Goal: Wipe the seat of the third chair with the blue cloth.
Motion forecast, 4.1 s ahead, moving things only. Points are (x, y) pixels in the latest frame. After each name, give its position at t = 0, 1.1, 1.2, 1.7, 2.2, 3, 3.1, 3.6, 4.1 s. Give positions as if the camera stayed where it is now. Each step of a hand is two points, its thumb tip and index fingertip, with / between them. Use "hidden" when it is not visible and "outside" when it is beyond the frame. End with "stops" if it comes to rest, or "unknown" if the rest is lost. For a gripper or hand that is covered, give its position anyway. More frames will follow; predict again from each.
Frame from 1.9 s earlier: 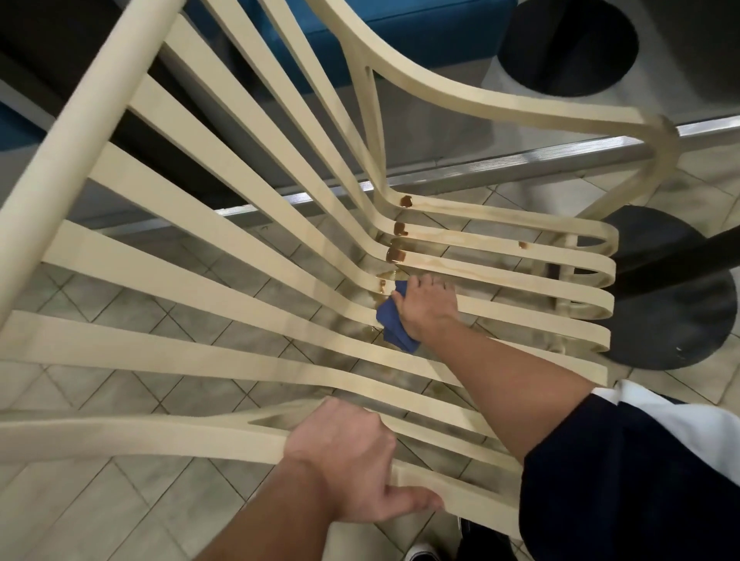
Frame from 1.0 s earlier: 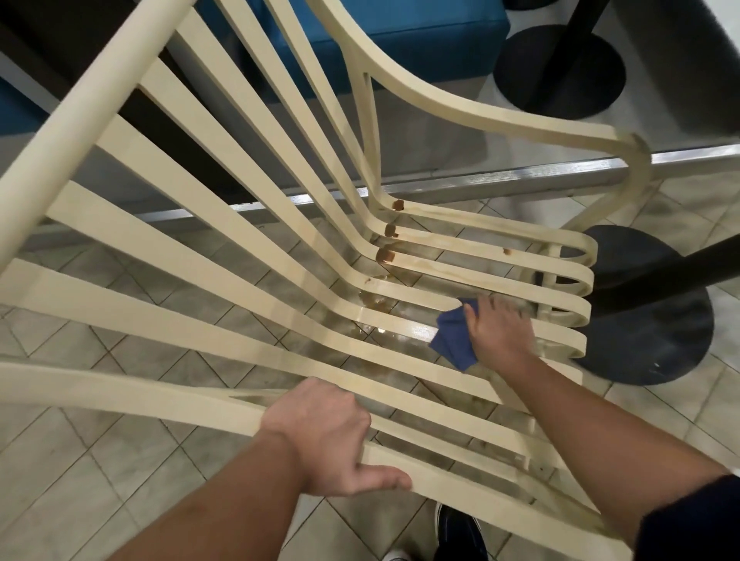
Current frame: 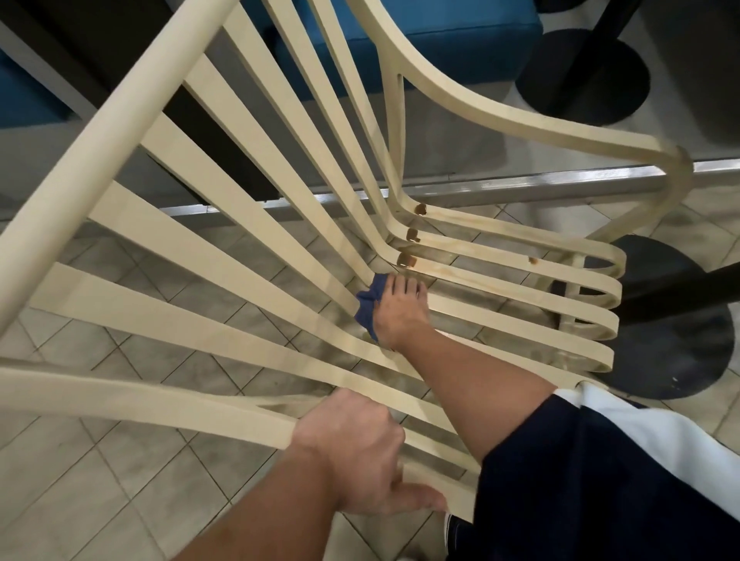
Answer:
blue cloth: (378, 305) (403, 345) (421, 349) (622, 368) (590, 325) (460, 286) (452, 284) (522, 300) (505, 297)
left hand: (442, 498)/(356, 460) (450, 513)/(356, 461) (450, 514)/(357, 459) (452, 518)/(359, 458) (448, 511)/(356, 458) (444, 504)/(353, 461) stops
right hand: (378, 305)/(396, 273) (421, 359)/(409, 335) (442, 359)/(431, 347) (660, 355)/(646, 348) (561, 328)/(567, 301) (412, 286)/(426, 261) (405, 283)/(418, 258) (496, 298)/(497, 275) (461, 289)/(476, 276)

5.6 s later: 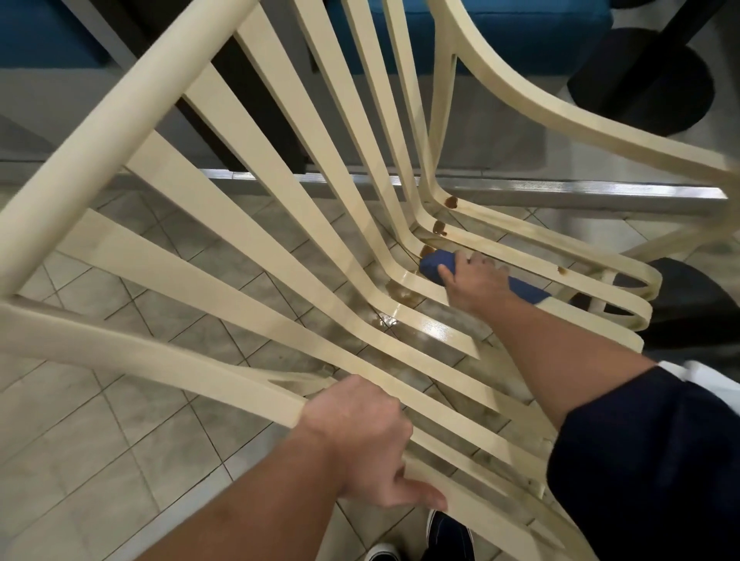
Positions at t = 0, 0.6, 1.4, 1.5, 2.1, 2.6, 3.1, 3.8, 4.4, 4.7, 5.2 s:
blue cloth: (480, 276) (539, 305) (460, 267) (460, 268) (574, 318) (475, 275) (494, 281) (658, 346) (615, 300) (562, 272) (618, 290)
left hand: (446, 502)/(365, 449) (447, 506)/(362, 447) (443, 500)/(366, 451) (443, 502)/(365, 450) (450, 513)/(361, 455) (449, 505)/(368, 458) (450, 509)/(360, 449) (451, 516)/(361, 448) (456, 512)/(364, 451) stops
right hand: (441, 267)/(459, 264) (506, 291)/(517, 288) (430, 249)/(442, 262) (430, 247)/(440, 263) (541, 296)/(549, 303) (434, 257)/(448, 262) (475, 260)/(474, 273) (710, 329)/(695, 337) (561, 288)/(581, 267) (498, 269)/(523, 246) (573, 293)/(585, 271)

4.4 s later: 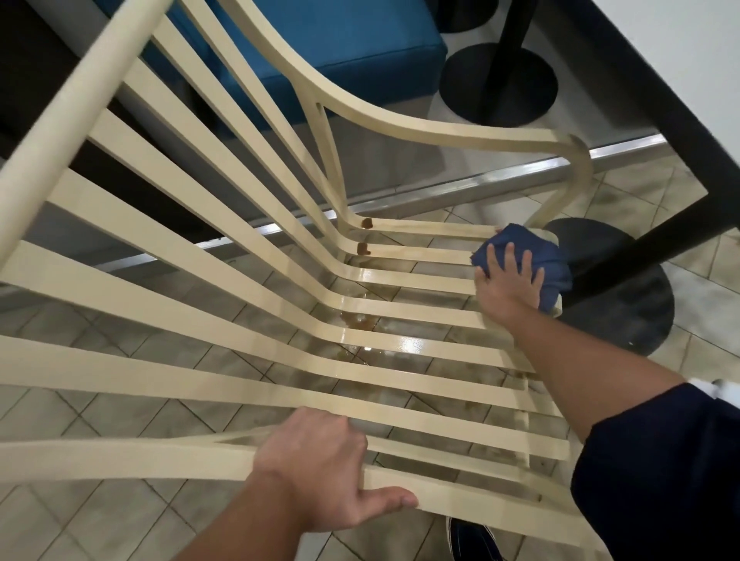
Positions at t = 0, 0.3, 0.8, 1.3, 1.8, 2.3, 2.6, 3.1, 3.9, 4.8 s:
blue cloth: (523, 265) (473, 255) (520, 256) (515, 261) (438, 251) (405, 246) (473, 251) (433, 254) (459, 253) (392, 251)
right hand: (477, 269)/(488, 246) (420, 269)/(436, 242) (486, 270)/(492, 249) (470, 269)/(485, 248) (387, 265)/(401, 242) (371, 264)/(374, 242) (447, 269)/(448, 247) (406, 272)/(400, 247) (435, 249)/(445, 246) (364, 250)/(377, 251)

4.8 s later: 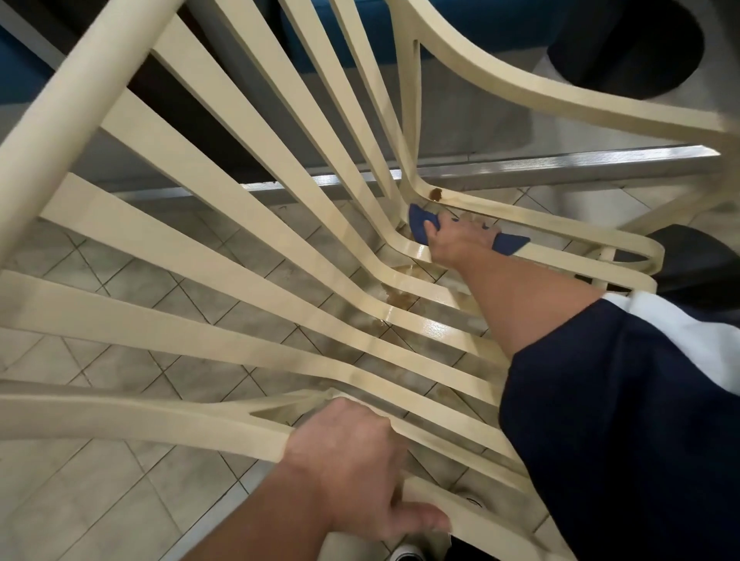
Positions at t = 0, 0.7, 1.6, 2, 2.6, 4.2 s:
blue cloth: (460, 232) (521, 250) (470, 234) (454, 246) (632, 252) (549, 227)
left hand: (447, 523)/(362, 479) (449, 526)/(355, 480) (451, 528)/(360, 480) (462, 542)/(358, 481) (462, 539)/(362, 475) (459, 525)/(358, 488)
right hand: (430, 227)/(443, 230) (492, 235)/(505, 244) (449, 238)/(447, 243) (441, 252)/(439, 253) (664, 220)/(648, 241) (529, 227)/(553, 212)

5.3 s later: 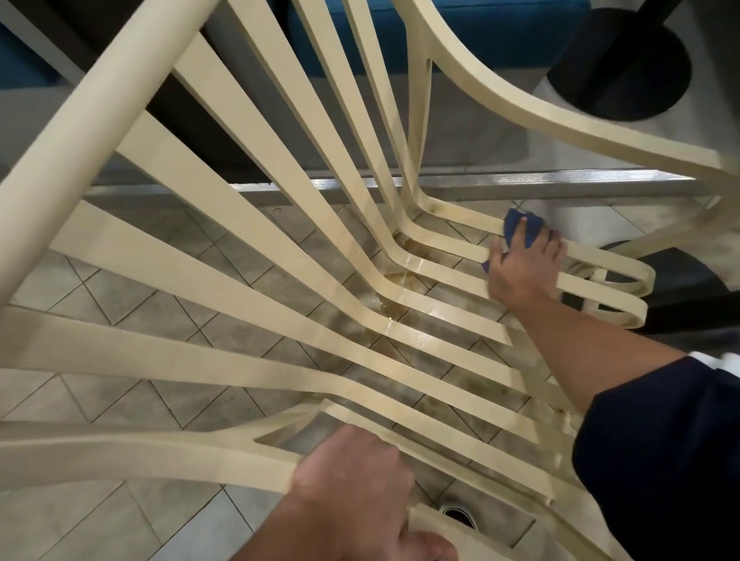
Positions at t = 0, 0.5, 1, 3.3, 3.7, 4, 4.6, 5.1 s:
blue cloth: (519, 237) (502, 232) (437, 218) hidden hidden (418, 265) (457, 321) (462, 388)
left hand: (462, 541)/(373, 496) (457, 550)/(364, 513) outside/(436, 508) unknown
right hand: (499, 238)/(527, 221) (467, 232)/(498, 219) (416, 240)/(437, 204) unknown

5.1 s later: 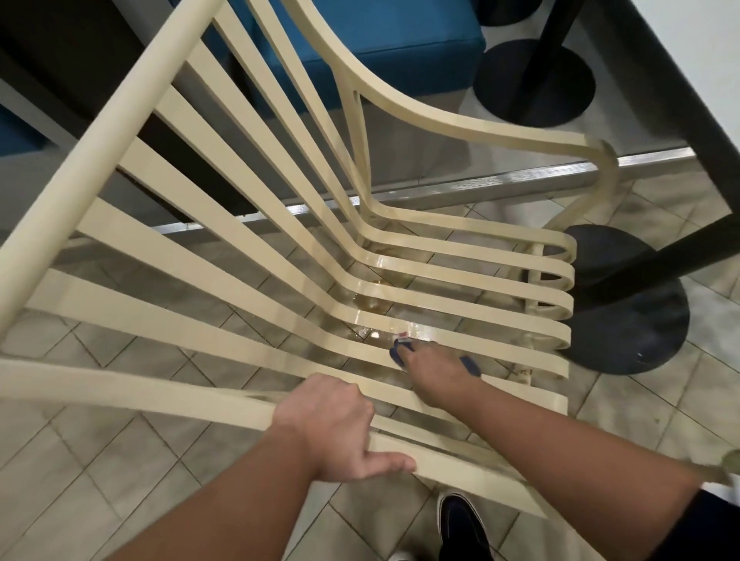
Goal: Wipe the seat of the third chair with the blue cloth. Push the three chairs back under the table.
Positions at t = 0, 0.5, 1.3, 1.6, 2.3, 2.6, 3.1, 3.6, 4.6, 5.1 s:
blue cloth: (428, 357) (527, 467) (511, 312) (460, 218) (399, 314) (419, 356) (463, 401) outside hidden hidden
left hand: (415, 467)/(336, 436) (487, 438)/(417, 434) (385, 416)/(319, 437) (392, 413)/(321, 434) (395, 416)/(325, 436) (394, 414)/(324, 432) (390, 411)/(319, 429) outside unknown
right hand: (428, 369)/(412, 356) (517, 455)/(510, 411) (496, 304)/(506, 280) (441, 249)/(465, 201) (382, 333)/(377, 316) (406, 379)/(400, 366) (470, 415)/(464, 408) outside/(734, 463) unknown

